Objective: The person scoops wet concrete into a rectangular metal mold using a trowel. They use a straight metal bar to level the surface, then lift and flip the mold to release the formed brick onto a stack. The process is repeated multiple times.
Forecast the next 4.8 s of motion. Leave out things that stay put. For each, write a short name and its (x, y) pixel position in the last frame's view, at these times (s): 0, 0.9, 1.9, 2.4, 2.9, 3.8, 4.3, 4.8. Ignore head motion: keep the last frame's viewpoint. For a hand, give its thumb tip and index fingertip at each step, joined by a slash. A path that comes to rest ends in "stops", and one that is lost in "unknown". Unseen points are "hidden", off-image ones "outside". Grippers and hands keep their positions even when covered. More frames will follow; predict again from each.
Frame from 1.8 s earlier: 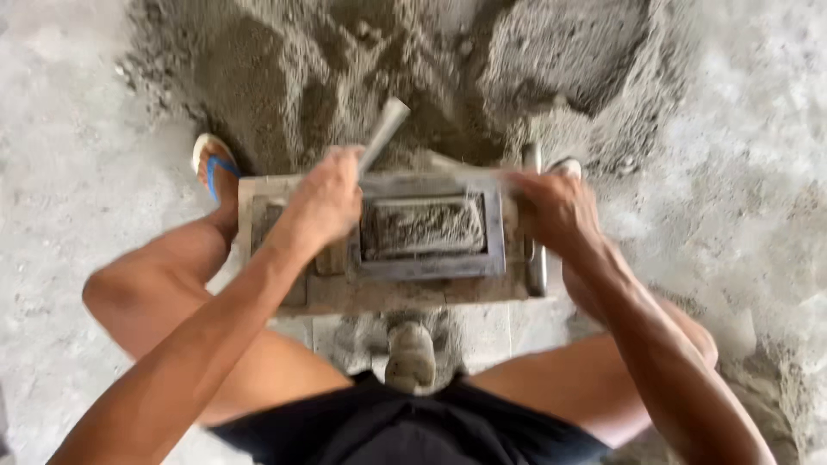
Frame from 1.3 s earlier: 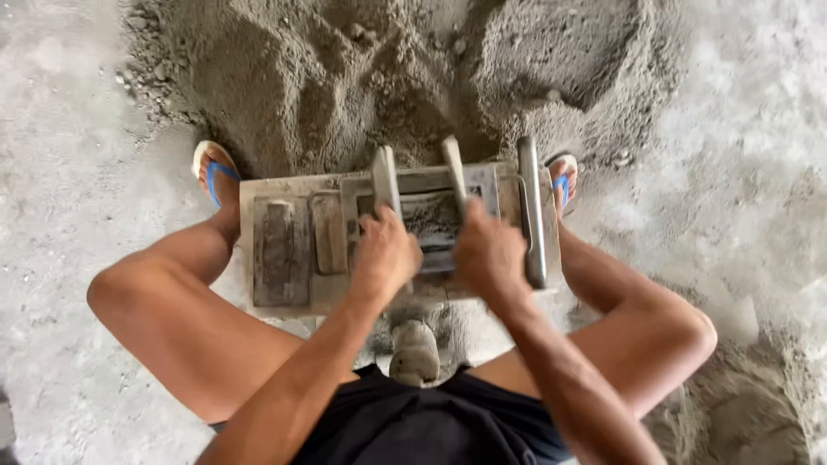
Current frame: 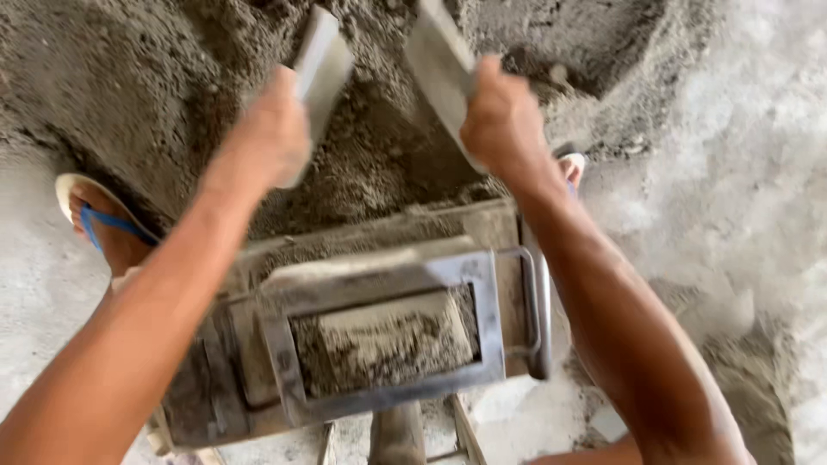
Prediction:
metal scraper plate: (317, 88) (340, 165) stops
metal scraper plate: (442, 75) (438, 139) stops
round metal bar: (539, 297) (539, 297) (539, 297) (539, 297) (543, 280) outside outside (443, 421)
light wooden press block with handle: hidden hidden outside outside (432, 415) (403, 392) (365, 366) (382, 354)
left hand: (300, 132)/(292, 103) (211, 359)/(207, 343) (200, 455)/(166, 461) outside (501, 454)/(451, 382) (456, 398)/(426, 358) (341, 429)/(318, 343) (345, 423)/(321, 348)
right hand: (479, 109)/(480, 97) (541, 322)/(535, 315) outside outside (536, 274)/(560, 277) outside outside outside

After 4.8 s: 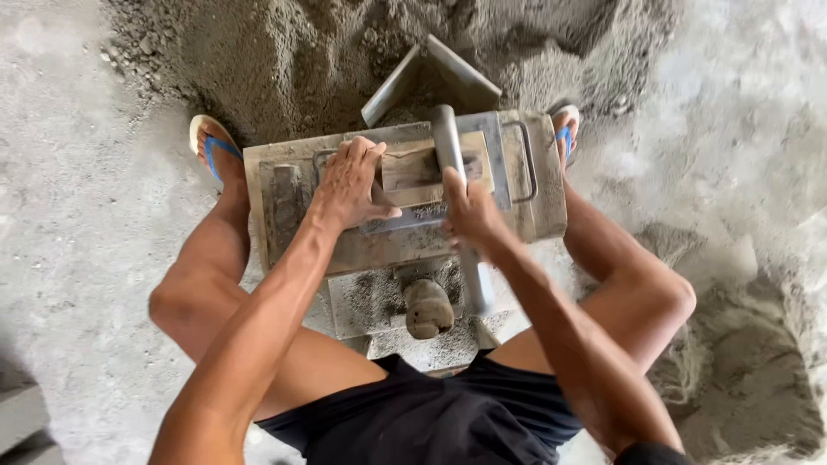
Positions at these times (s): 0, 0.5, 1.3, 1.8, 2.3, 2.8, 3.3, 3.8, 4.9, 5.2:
round metal bar: (460, 209) (463, 210) (447, 200) (467, 200) (444, 230) (522, 172) (503, 166) stops
light wooden press block with handle: (420, 173) (416, 183) (423, 179) (416, 180) (420, 184) (429, 172) (439, 162) (63, 374) hidden hidden
left hand: (394, 231)/(382, 165) (395, 231)/(382, 165) (397, 229)/(383, 161) (394, 236)/(381, 164) (394, 230)/(382, 162) (453, 210)/(439, 169) (438, 201)/(436, 162) (124, 361)/(65, 347) (421, 246)/(387, 211) (528, 171)/(497, 131)
right hand: (449, 192)/(443, 218) (450, 181)/(451, 214) (438, 191)/(438, 207) (464, 180)/(456, 208) (437, 198)/(438, 222) (525, 172)/(529, 184) (486, 190)/(471, 159) (114, 379)/(69, 348) (464, 160)/(477, 129) (688, 188)/(670, 166)

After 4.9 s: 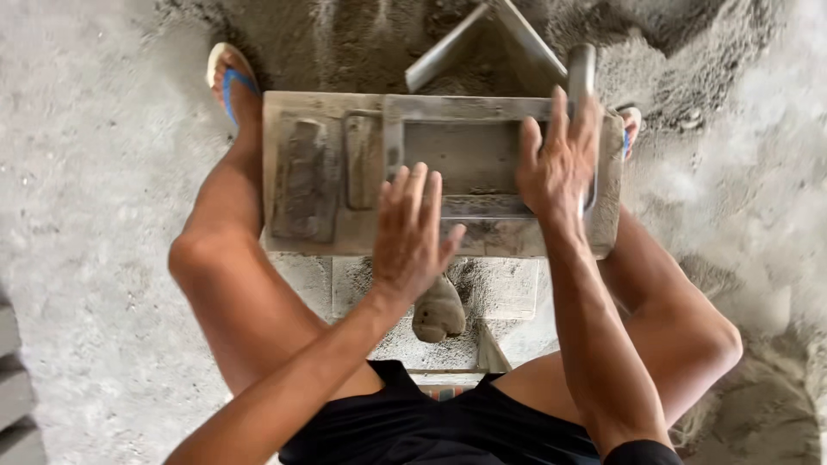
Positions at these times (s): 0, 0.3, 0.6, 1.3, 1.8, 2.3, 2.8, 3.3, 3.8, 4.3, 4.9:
metal scraper plate: (682, 382) (682, 382) (682, 382) (586, 340) (666, 374) outside (515, 192) (489, 165) (542, 162) (577, 82) (480, 148)
left hand: (465, 228)/(432, 178) (609, 161)/(583, 104) outside (781, 393)/(728, 368) (801, 363)/(756, 338) (698, 212)/(696, 180) (435, 145)/(431, 108) (323, 136)/(333, 92) (426, 149)/(424, 111) (429, 147)/(425, 108) (358, 149)/(359, 94)
right hand: (537, 133)/(560, 97) outside/(799, 189) (731, 375)/(755, 386) (568, 331)/(557, 339) (643, 363)/(632, 368) (794, 346)/(815, 353) (511, 223)/(519, 214) (494, 178)/(530, 134) (537, 175)/(591, 137) (585, 102)/(596, 86) (481, 161)/(504, 161)

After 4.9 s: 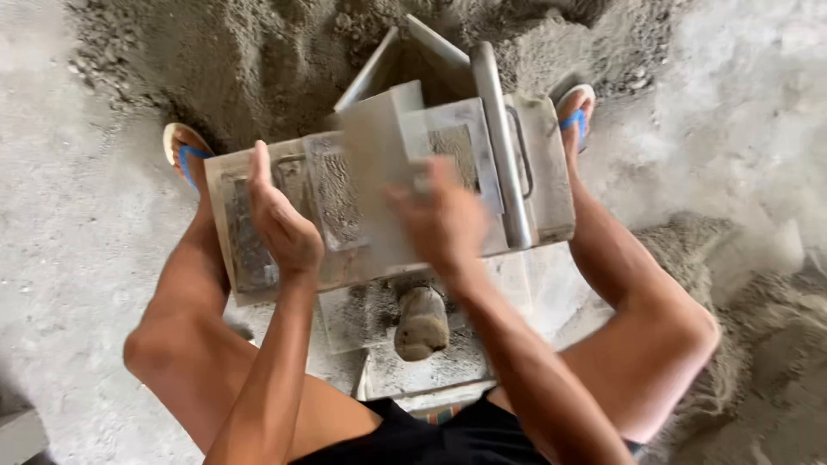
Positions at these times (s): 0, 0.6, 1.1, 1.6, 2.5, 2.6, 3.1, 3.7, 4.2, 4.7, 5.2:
metal scraper plate: (390, 174) (519, 117) (517, 133) (662, 361) (745, 340) (710, 288) (513, 165) (336, 213) (489, 171) (520, 141) (802, 344)
left hand: (273, 203)/(265, 153) (349, 184)/(339, 146) (367, 190)/(359, 149) outside/(822, 342) (667, 216)/(663, 197) (567, 184)/(567, 163) (305, 177)/(308, 144) (209, 180)/(213, 136) (334, 171)/(330, 135) (343, 176)/(338, 138) (805, 307)/(802, 293)
right hand: (399, 185)/(428, 177) (519, 125)/(554, 112) (534, 147)/(559, 148) (679, 381)/(696, 383) (794, 385)/(810, 360) (757, 337)/(769, 306) (509, 193)/(529, 166) (353, 225)/(373, 189) (503, 177)/(533, 147) (544, 170)/(568, 161) outside

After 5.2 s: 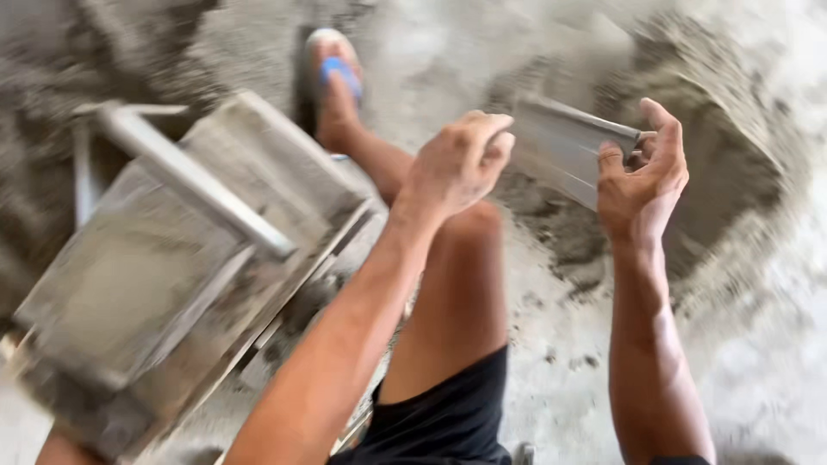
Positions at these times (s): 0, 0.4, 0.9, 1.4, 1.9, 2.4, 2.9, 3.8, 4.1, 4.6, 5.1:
metal scraper plate: (572, 152) (613, 185) (592, 207) stops
round metal bar: (196, 182) (196, 182) (196, 182) (196, 182) (198, 191) (189, 198) (232, 224) (95, 311) (96, 325) (108, 330) (167, 319)
dark press plate with handle: (78, 400) (78, 400) (78, 400) (71, 403) (77, 335) (133, 277) (142, 276) (148, 287) (150, 289) (155, 285) (154, 281)
left hand: (504, 143)/(510, 124) (568, 151)/(560, 155) (155, 262)/(131, 225) (82, 383)/(66, 423) (84, 360)/(41, 352) (156, 294)/(117, 275) (165, 290)/(119, 267) (163, 346)/(78, 305) (158, 348)/(74, 309) (156, 350)/(68, 309) (152, 353)/(66, 313)
right hand: (610, 152)/(642, 112) (628, 186)/(644, 148) (261, 239)/(214, 216) (118, 346)/(83, 329) (224, 213)/(254, 206) (212, 210)/(232, 209) (268, 243)/(276, 219) (45, 350)/(92, 332) outside/(72, 331) (32, 349)/(101, 340) (88, 325)/(150, 328)

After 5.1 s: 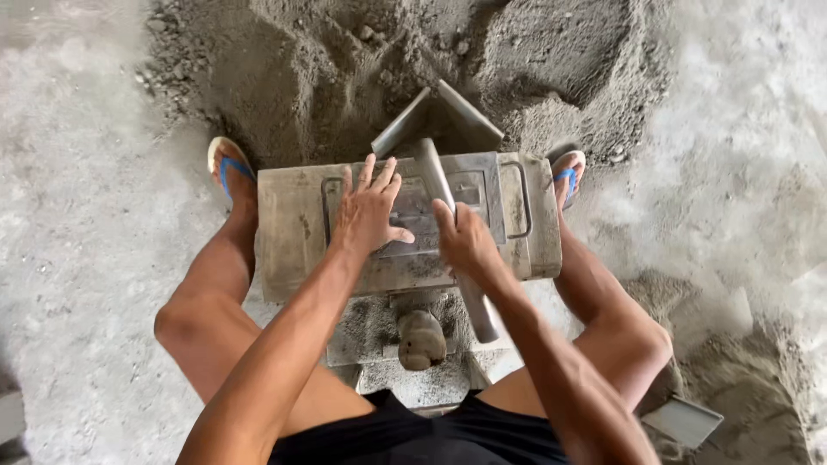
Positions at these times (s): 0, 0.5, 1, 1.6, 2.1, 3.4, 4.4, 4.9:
round metal bar: (456, 240) (452, 246) (479, 258) (535, 199) stops
dark press plate with handle: (420, 203) (425, 194) (426, 209) (427, 205) (438, 269) (442, 390) (452, 358) (388, 292)
rectangular metal mold with handles: (424, 205) (424, 205) (424, 205) (427, 201) (438, 265) (432, 328) (464, 312) (464, 312)
formed concrete brick: hidden hidden hidden hidden (439, 264) (436, 339) stops
left hand: (415, 246)/(399, 183) (417, 243)/(400, 180) (421, 227)/(392, 179) (330, 174)/(334, 188) (337, 249)/(339, 262) (352, 311)/(360, 322) (465, 390)/(460, 346) (406, 317)/(382, 284)
right hand: (440, 209)/(442, 236) (438, 220)/(439, 243) (471, 226)/(461, 248) (536, 192)/(550, 169) (500, 194)/(499, 197) (511, 299)/(506, 313) (502, 380)/(496, 356) (430, 304)/(419, 280)

